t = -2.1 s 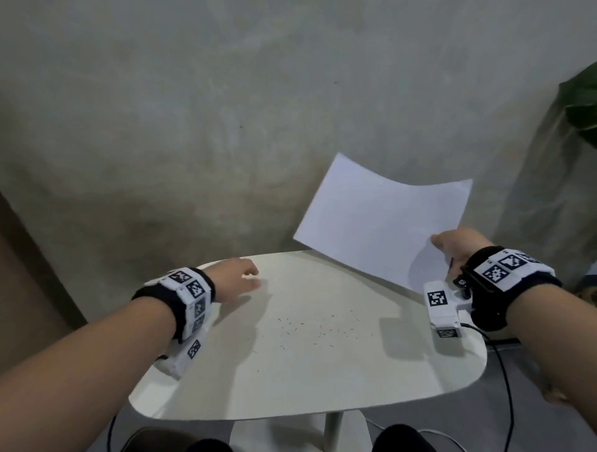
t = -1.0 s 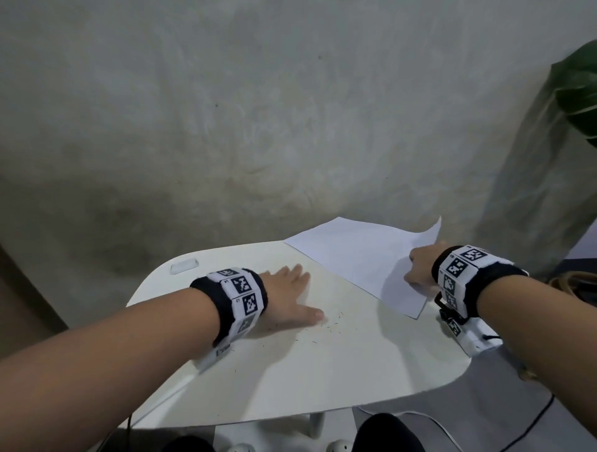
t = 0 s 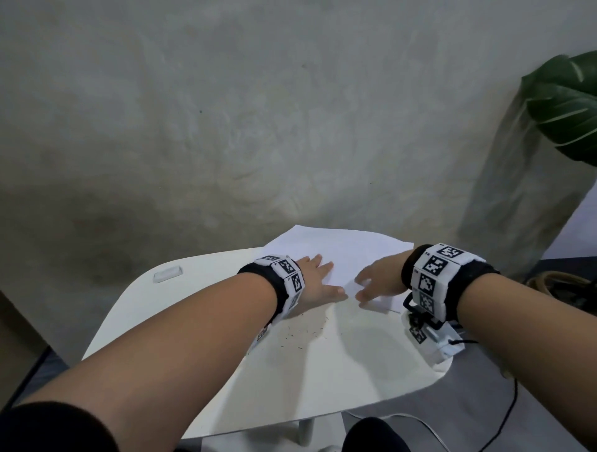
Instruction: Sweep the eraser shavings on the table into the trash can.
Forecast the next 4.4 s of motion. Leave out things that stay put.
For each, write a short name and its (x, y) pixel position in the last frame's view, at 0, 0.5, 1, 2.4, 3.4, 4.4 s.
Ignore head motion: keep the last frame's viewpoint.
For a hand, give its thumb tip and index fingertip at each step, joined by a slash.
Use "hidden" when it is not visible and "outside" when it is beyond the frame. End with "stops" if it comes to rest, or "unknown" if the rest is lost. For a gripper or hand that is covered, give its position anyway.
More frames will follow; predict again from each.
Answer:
dark eraser shavings: (303, 334) (322, 329) (268, 336) (242, 342) (248, 344) (237, 354)
left hand: (344, 289)/(328, 259) (309, 361)/(322, 320) (257, 321)/(256, 281) (134, 418)/(140, 329) (235, 338)/(227, 286) (249, 436)/(236, 362)
right hand: (357, 289)/(365, 273) (355, 302)/(358, 279) (284, 339)/(291, 315) (295, 383)/(326, 320) (258, 363)/(259, 320) (249, 419)/(288, 402)

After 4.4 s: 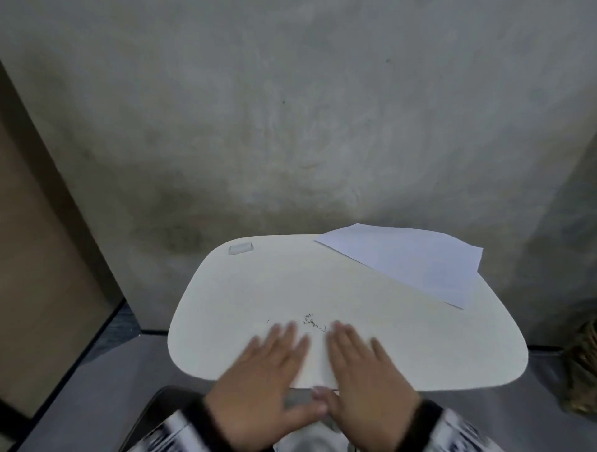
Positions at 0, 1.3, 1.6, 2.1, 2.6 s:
dark eraser shavings: (312, 322) (312, 322) (325, 331) (328, 321) (307, 314)
left hand: (322, 396)/(306, 332) (316, 378)/(298, 291) (339, 409)/(329, 310) (339, 363)/(322, 296) (300, 359)/(295, 308)
right hand: (320, 382)/(350, 377) (331, 400)/(351, 367) (301, 409)/(294, 404) (328, 375)/(359, 352) (335, 345)/(331, 303)

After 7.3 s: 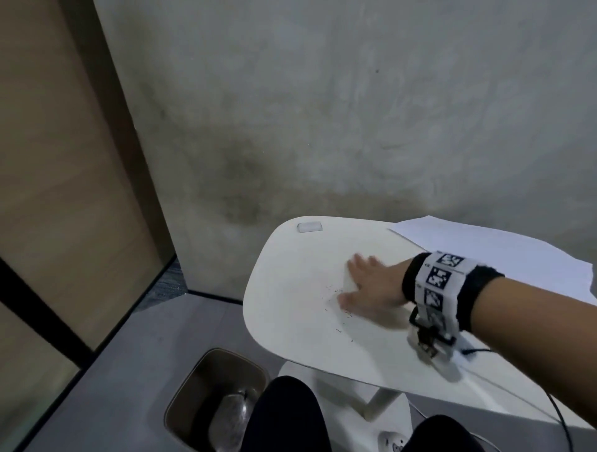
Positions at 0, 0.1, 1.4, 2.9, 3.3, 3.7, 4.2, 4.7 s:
dark eraser shavings: hidden hidden hidden hidden hidden (312, 306) (296, 298) (280, 290)

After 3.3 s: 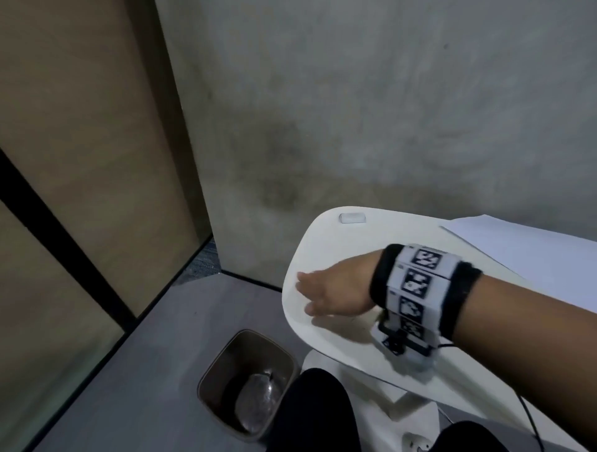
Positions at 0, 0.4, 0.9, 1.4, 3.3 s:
dark eraser shavings: hidden (346, 299) (330, 290) (314, 280) hidden

